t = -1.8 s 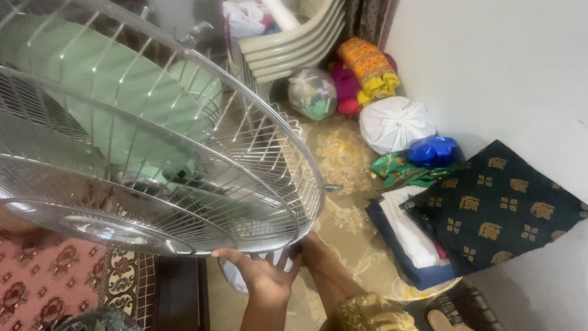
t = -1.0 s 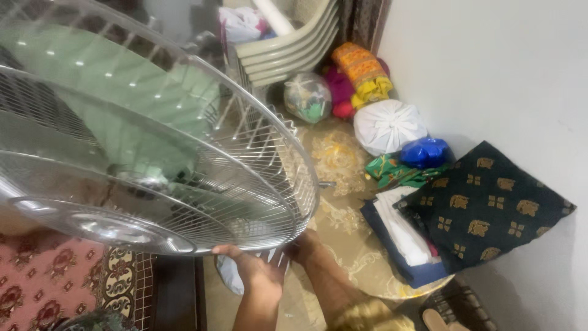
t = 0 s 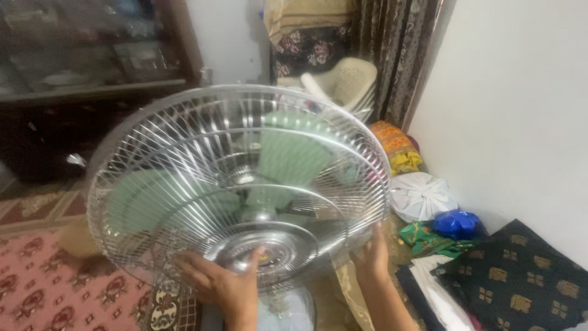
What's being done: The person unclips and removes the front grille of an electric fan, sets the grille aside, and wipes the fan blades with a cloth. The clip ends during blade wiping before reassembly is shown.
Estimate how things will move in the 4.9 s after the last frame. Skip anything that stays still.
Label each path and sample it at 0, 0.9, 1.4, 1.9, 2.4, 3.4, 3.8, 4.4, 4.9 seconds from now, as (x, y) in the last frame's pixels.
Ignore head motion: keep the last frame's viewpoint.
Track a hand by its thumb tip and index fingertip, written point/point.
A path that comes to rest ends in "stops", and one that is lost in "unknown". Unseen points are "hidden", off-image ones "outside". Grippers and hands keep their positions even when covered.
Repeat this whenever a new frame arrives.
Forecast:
round chrome front fan grille: (248, 221) (268, 216) (271, 215) (270, 215) (268, 213) (266, 220) (265, 219) (266, 241) (241, 273)
left hand: (261, 250)/(183, 253) (254, 228)/(189, 199) (256, 232)/(202, 201) (251, 238)/(197, 201) (245, 238)/(195, 202) (229, 163)/(189, 134) (213, 145)/(196, 150) (202, 171)/(181, 169) (171, 193)/(149, 190)
right hand: (378, 224)/(371, 221) (294, 220)/(333, 171) (310, 223)/(336, 166) (315, 226)/(335, 172) (310, 225)/(335, 169) (298, 161)/(322, 110) (303, 151)/(324, 113) (300, 167)/(321, 137) (281, 188)/(302, 159)

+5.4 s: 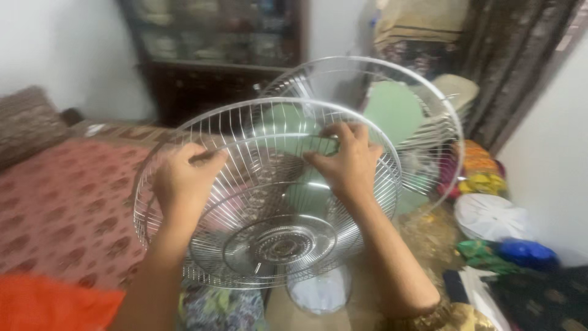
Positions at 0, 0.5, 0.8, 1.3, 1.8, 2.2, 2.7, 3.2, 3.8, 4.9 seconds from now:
round chrome front fan grille: (276, 213) (189, 257) (160, 283) (149, 282) (132, 288) (122, 308) outside outside outside outside
blue-green patterned cloth: (223, 308) (223, 308) (223, 308) (223, 308) (223, 308) (223, 308) (223, 308) (217, 291) (219, 303) (263, 281)
left hand: (223, 157)/(207, 155) (102, 212)/(86, 217) (67, 255)/(54, 259) (52, 258)/(37, 260) (20, 287)/outside outside outside (167, 278)/(165, 274) (203, 300)/(198, 285) (203, 319)/(194, 300)
right hand: (308, 156)/(325, 136) (205, 187)/(220, 162) (173, 214)/(185, 190) (142, 210)/(146, 174) (116, 272)/(111, 234) outside/(103, 292) outside/(124, 305) (193, 271)/(191, 258) (212, 278)/(213, 265) (243, 267)/(248, 245)

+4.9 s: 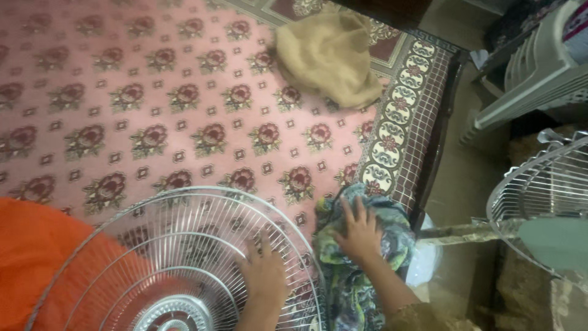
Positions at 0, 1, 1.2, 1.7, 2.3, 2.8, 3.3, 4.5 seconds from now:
round chrome front fan grille: (179, 292) (167, 327) (167, 327) (167, 327) hidden hidden hidden hidden
blue-green patterned cloth: (363, 253) (380, 301) (415, 322) (555, 330) outside outside outside outside
green fan blade assembly: (557, 243) (557, 243) (557, 243) (557, 243) (557, 243) outside outside outside
left hand: (286, 290)/(271, 256) (364, 281)/(361, 250) (406, 275)/(409, 239) (469, 279)/(459, 229) unknown
right hand: (336, 227)/(346, 197) (415, 280)/(412, 234) (461, 303)/(446, 251) outside outside unknown

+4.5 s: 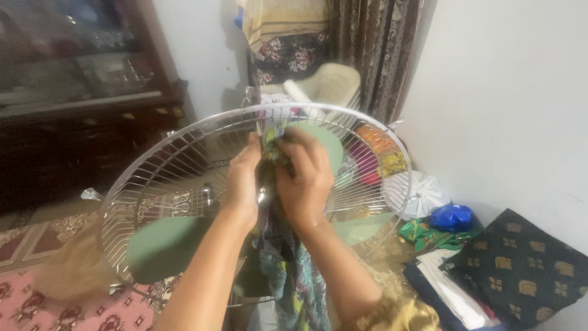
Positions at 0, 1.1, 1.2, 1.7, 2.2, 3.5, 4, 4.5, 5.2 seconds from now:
blue-green patterned cloth: (285, 239) (267, 183) (263, 185) (260, 224) (255, 236) (258, 246) (264, 244) (263, 244) (292, 230)
left hand: (252, 135)/(275, 134) (243, 150)/(259, 140) (247, 147)/(265, 146) (231, 136)/(257, 142) (229, 133)/(254, 151) (228, 168)/(237, 154) (228, 165)/(244, 148) (227, 165)/(243, 148) (232, 159)/(240, 153)
right hand: (285, 171)/(283, 155) (269, 157)/(267, 136) (268, 158)/(267, 141) (260, 194)/(254, 185) (260, 204)/(249, 185) (260, 202)/(246, 169) (259, 201)/(252, 161) (259, 201)/(251, 162) (294, 198)/(291, 182)

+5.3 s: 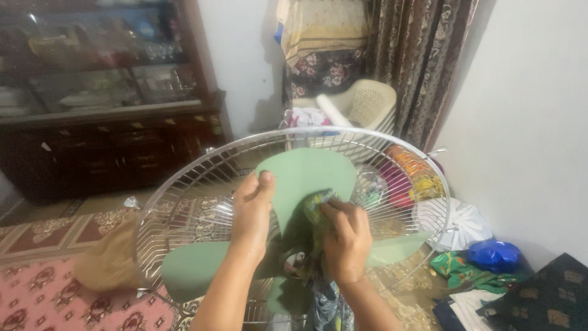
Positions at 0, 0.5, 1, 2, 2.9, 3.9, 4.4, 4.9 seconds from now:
blue-green patterned cloth: (323, 253) (325, 251) (332, 239) (296, 277) (311, 269) (315, 276) (302, 262) (262, 239)
green fan blade assembly: (296, 257) (296, 258) (296, 258) (292, 257) (292, 258) (301, 253) (291, 258) (282, 255)
left hand: (267, 173)/(277, 168) (260, 174)/(271, 173) (267, 174)/(273, 167) (255, 166)/(276, 171) (258, 164)/(281, 170) (330, 168)/(333, 172) (409, 196)/(395, 202) (167, 212)/(162, 201)
right hand: (329, 222)/(322, 203) (338, 220)/(334, 206) (353, 200)/(352, 181) (293, 265)/(279, 253) (310, 241)/(303, 223) (315, 258)/(309, 242) (283, 286)/(269, 266) (263, 216)/(248, 192)

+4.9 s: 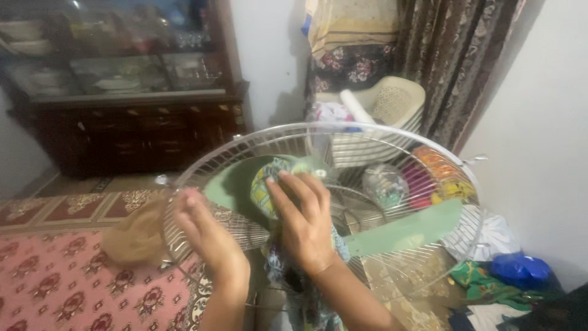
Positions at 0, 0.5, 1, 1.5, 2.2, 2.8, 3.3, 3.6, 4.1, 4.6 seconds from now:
blue-green patterned cloth: (285, 230) (284, 250) (294, 242) (296, 244) (297, 242) (289, 254) (284, 245) (298, 271) (281, 248) (288, 258)
left hand: (194, 196)/(189, 185) (206, 178)/(237, 176) (217, 168)/(258, 167) (248, 170)/(263, 168) (254, 166)/(268, 167) (257, 161)/(270, 166) (241, 164)/(266, 165) (249, 163)/(265, 165) (245, 163)/(261, 174) (253, 163)/(265, 169)
right hand: (286, 208)/(274, 182) (246, 216)/(227, 194) (253, 206)/(238, 178) (308, 189)/(300, 152) (304, 186)/(299, 151) (283, 198)/(272, 169) (268, 193)/(260, 164) (289, 242)/(275, 222) (274, 201)/(263, 176) (277, 211)/(270, 189)

